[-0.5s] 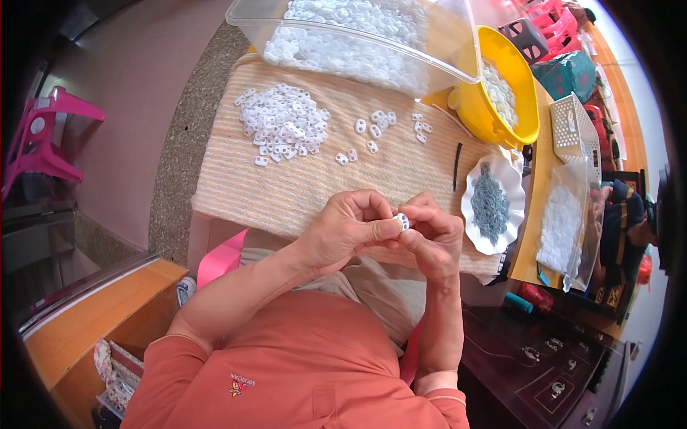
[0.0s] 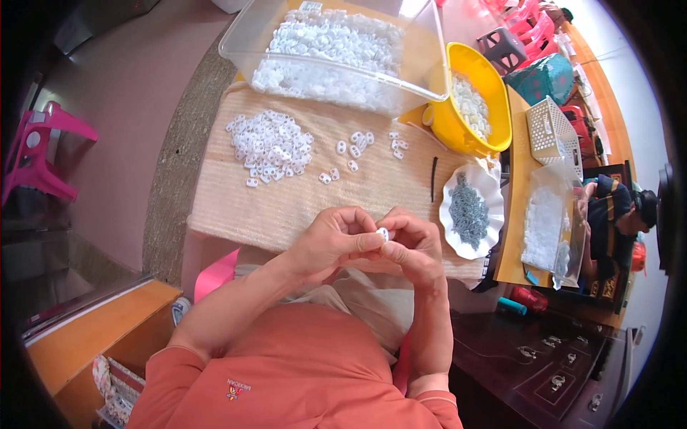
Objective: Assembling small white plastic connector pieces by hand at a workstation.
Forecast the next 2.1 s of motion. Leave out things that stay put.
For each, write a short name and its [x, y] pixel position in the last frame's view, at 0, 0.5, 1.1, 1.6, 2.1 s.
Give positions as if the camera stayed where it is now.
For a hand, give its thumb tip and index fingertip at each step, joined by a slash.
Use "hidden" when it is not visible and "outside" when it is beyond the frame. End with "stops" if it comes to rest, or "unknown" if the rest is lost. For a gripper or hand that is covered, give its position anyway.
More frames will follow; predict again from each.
assembled white plastic connector: [383, 234] [449, 185] hidden hidden hidden
small white plastic connector piece: [398, 154] [398, 154] [398, 154] [395, 171] [380, 181]
left hand: [377, 236]/[375, 235] [375, 225]/[374, 230] [374, 222]/[373, 226] [371, 219]/[373, 219] [370, 219]/[372, 216]
right hand: [373, 249]/[375, 231] [450, 189]/[451, 181] [410, 165]/[412, 157] [401, 168]/[404, 165] [383, 158]/[383, 146]

